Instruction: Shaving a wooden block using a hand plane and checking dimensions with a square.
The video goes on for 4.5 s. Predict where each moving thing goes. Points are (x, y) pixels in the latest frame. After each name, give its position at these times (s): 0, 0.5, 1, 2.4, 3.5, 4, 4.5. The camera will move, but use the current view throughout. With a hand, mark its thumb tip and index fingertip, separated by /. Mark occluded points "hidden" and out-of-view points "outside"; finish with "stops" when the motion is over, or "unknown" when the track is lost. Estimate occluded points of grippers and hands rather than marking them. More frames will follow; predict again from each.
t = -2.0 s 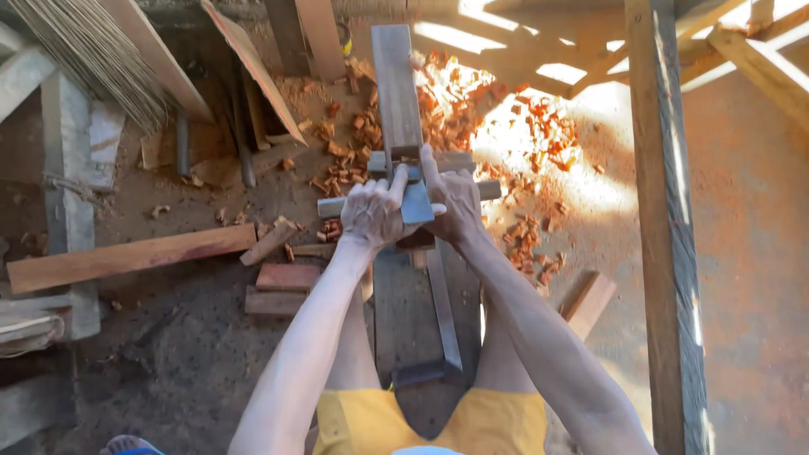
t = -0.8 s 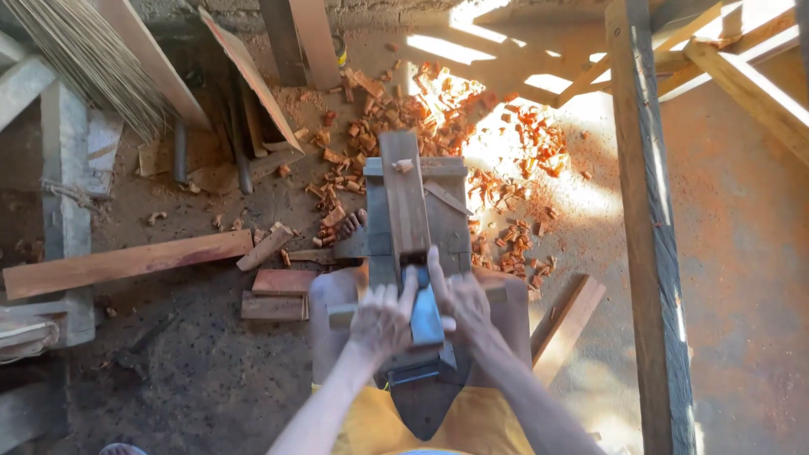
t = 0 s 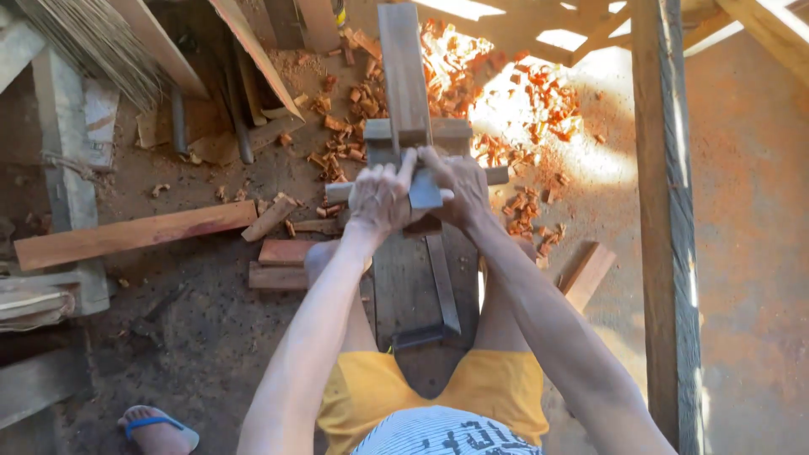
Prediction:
wooden hand plane with crossbar handle: (411, 129) (415, 130) (410, 153) (405, 374) (395, 361) stops
steel try square with black handle: (444, 293) (444, 293) (444, 293) (444, 293) (442, 283) (484, 265) (375, 128)
small planed wooden block: (417, 222) (417, 222) (417, 222) (417, 222) (425, 170) (421, 166) (414, 164)
left hand: (447, 198)/(411, 150) (441, 195)/(413, 154) (446, 227)/(408, 176) (368, 290)/(352, 261) (433, 187)/(409, 171) (433, 184)/(409, 167) (421, 181)/(403, 158)
right hand: (417, 185)/(423, 156) (423, 194)/(420, 153) (415, 214)/(423, 181) outside/(420, 414) (447, 333)/(470, 331) (493, 321)/(493, 323) (469, 135)/(453, 140)

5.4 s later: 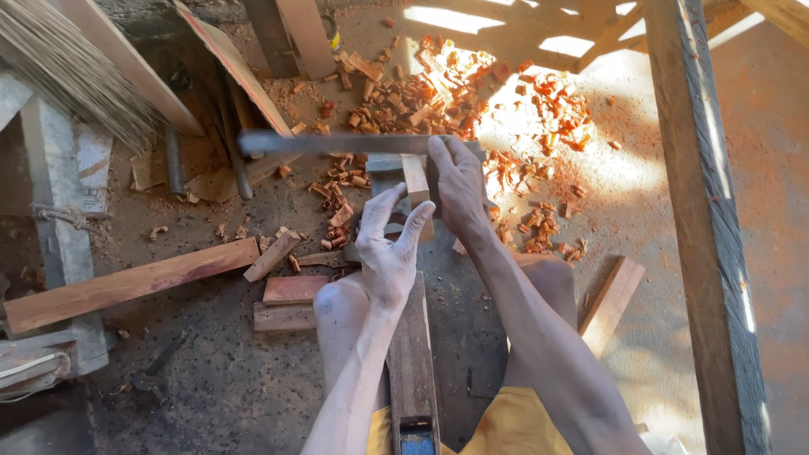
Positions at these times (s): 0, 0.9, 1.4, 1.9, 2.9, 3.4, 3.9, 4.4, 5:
wooden hand plane with crossbar handle: (415, 398) (415, 398) (416, 408) (427, 413) (527, 163) (398, 130) (409, 179) (422, 240) (410, 156)
steel try square with black handle: (360, 144) (475, 326) (480, 321) stops
small planed wooden block: (417, 192) (391, 222) (428, 212) (411, 203) (421, 211) (416, 244) stops
left hand: (432, 213)/(404, 187) (382, 241)/(380, 234) (447, 252)/(417, 234) (433, 212)/(384, 174) (442, 247)/(407, 210) (428, 198)/(378, 133) (454, 262)/(401, 205) (468, 334)/(417, 270) (435, 234)/(407, 175)
right hand: (436, 144)/(423, 149) (511, 384)/(511, 378) (440, 454)/(425, 433) outside/(454, 443) (502, 212)/(538, 176) (401, 188)/(410, 152) (430, 237)/(439, 178) (448, 303)/(448, 239) (430, 221)/(436, 163)

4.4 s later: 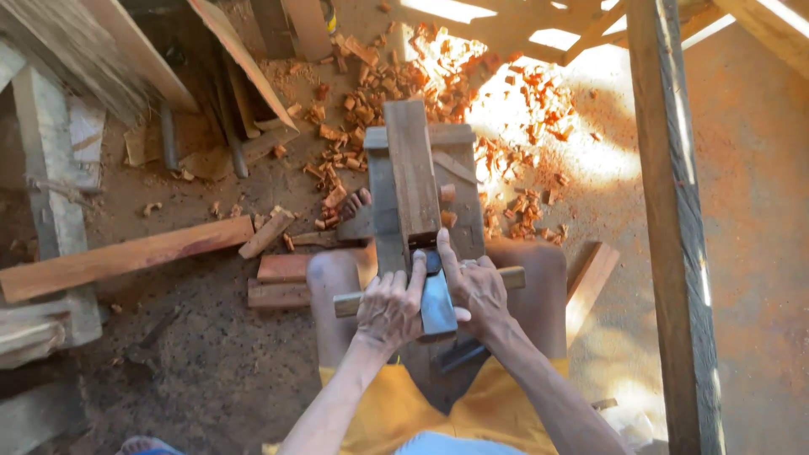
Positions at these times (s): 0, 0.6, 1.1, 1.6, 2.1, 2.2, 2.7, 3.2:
wooden hand plane with crossbar handle: (421, 227) (413, 146) (426, 374) (439, 382) stops
steel try square with black handle: (463, 351) (463, 351) (463, 351) (463, 351) (475, 309) (487, 305) (475, 215) (362, 223)
small planed wooden block: (423, 221) (423, 221) (423, 221) (444, 290) (480, 313) (477, 305) (456, 272) (439, 248)
left hand: (463, 315)/(416, 253) (436, 219)/(411, 163) (441, 254)/(403, 226) (426, 285)/(413, 288) (460, 287)/(435, 278) (459, 285)/(434, 275) (451, 279)/(427, 255) (447, 269)/(425, 244)
right hand: (444, 288)/(447, 226) (431, 209)/(439, 153) (475, 433)/(457, 408) (492, 370)/(491, 334) (492, 354)/(506, 353) (506, 356)/(516, 359) (552, 262)/(534, 255) (453, 220)/(438, 218)

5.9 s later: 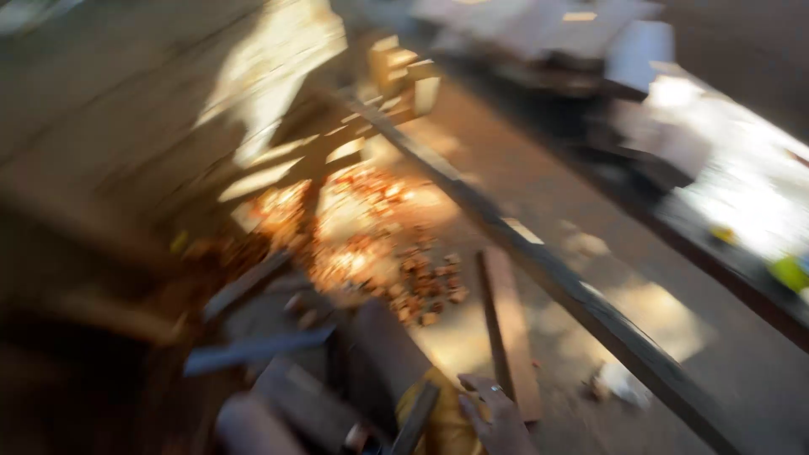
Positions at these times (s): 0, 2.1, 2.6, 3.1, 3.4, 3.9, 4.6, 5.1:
flat reddish wooden block with rough edges: hidden outside outside outside (269, 454) (272, 438) outside outside
left hand: (270, 418)/(260, 417) outside outside outside outside outside outside outside

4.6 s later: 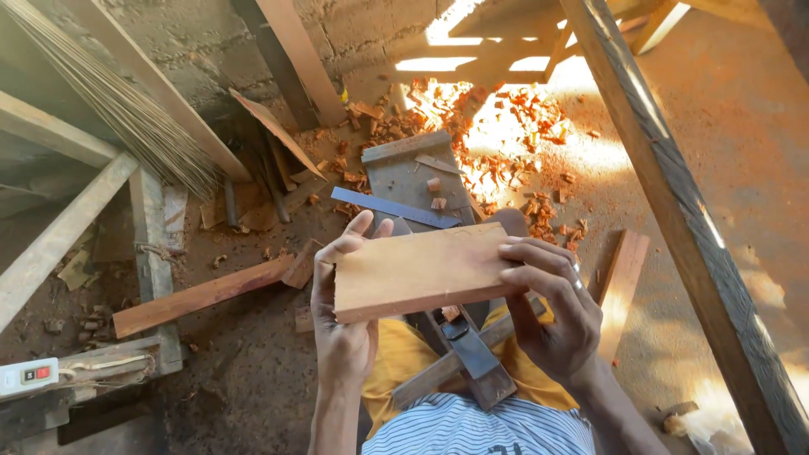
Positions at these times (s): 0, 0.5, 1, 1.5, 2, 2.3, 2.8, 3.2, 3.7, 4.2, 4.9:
flat reddish wooden block with rough edges: (426, 270) (435, 305) (422, 303) (447, 292) (446, 273) (444, 284) (426, 284) (416, 265) (471, 262) (494, 255) (439, 257)
left hand: (380, 280)/(353, 240) (356, 312)/(346, 322) (334, 302)/(334, 302) (381, 320)/(365, 298) (344, 295)/(375, 253) (347, 299)/(364, 256) (357, 305)/(381, 268) (359, 308)/(367, 277) (434, 314)/(422, 287) (491, 301)/(464, 273) (430, 288)/(419, 266)
right hand: (507, 282)/(510, 269) (518, 304)/(533, 313) (519, 301)/(567, 318) (510, 305)/(527, 268) (503, 303)/(511, 267) (492, 311)/(510, 284) (501, 285)/(482, 256) (429, 343)/(407, 295) (506, 246)/(512, 207) (518, 228)/(490, 220) (475, 206)/(472, 196)

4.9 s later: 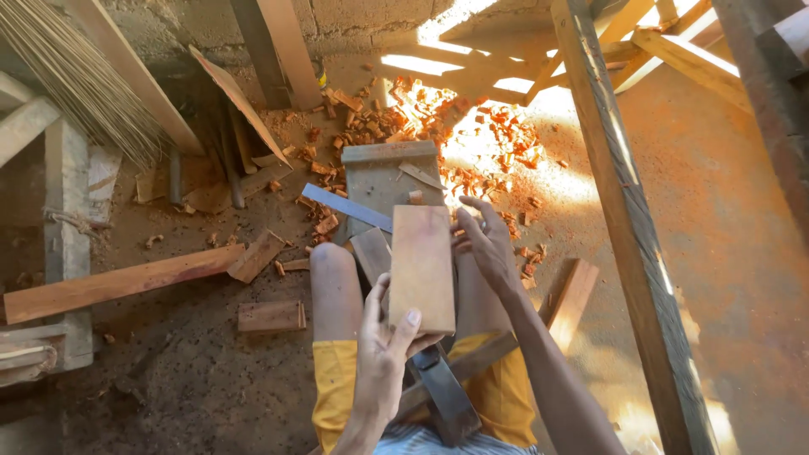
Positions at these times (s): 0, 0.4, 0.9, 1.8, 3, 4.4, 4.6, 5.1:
steel try square with black handle: (360, 212) (360, 212) (360, 212) (360, 212) (421, 182) (505, 188) (512, 106) (370, 182)
flat reddish wooden block with rough edges: (422, 269) (382, 210) (407, 197) (451, 190) (375, 210) (371, 228) (351, 164) (391, 218)
thin small wooden strip: (422, 176) (414, 163) (567, 167) (661, 251) (651, 238) stops
left hand: (411, 307)/(396, 275) (381, 264)/(363, 232) (416, 249)/(398, 215) (448, 247)/(432, 207) (362, 202)/(357, 182) (361, 220)/(356, 180) (378, 177)/(332, 149) (420, 229)/(366, 217)
right hand: (460, 212)/(455, 199) (429, 183)/(435, 169) (569, 195)/(572, 192) (660, 278)/(668, 280) (465, 206)/(461, 202) (587, 176)/(583, 187) (577, 162)/(569, 161) (428, 190)/(423, 186)

